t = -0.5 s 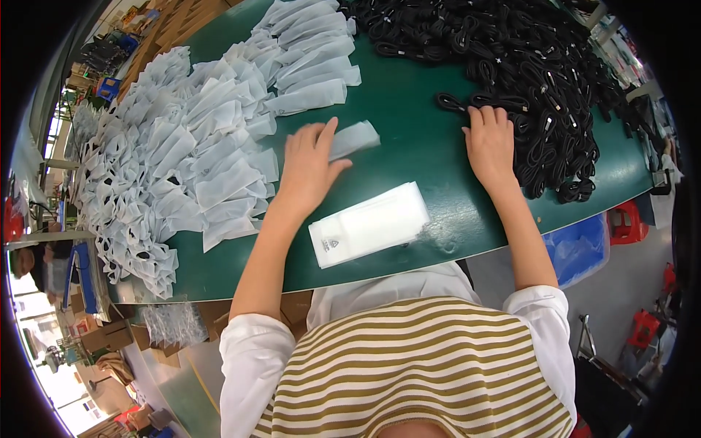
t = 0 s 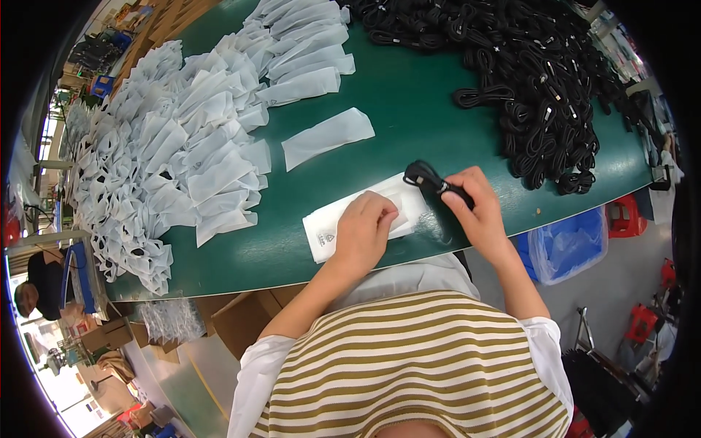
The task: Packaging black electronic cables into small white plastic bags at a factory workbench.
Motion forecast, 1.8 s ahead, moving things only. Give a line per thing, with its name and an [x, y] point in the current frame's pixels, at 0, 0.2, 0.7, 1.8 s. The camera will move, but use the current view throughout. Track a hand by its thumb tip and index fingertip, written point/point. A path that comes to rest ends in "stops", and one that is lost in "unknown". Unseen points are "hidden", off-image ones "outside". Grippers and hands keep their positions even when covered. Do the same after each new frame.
coiled black cable: [438, 184] [431, 211] [420, 206] hidden
small white plastic bag: [364, 217] [363, 216] [354, 211] [338, 161]
left hand: [391, 217]/[388, 211] [388, 215]/[386, 210] [387, 212]/[385, 207] [356, 139]/[345, 130]
right hand: [447, 192]/[447, 177] [445, 218]/[443, 202] [425, 218]/[414, 201] [486, 97]/[472, 77]

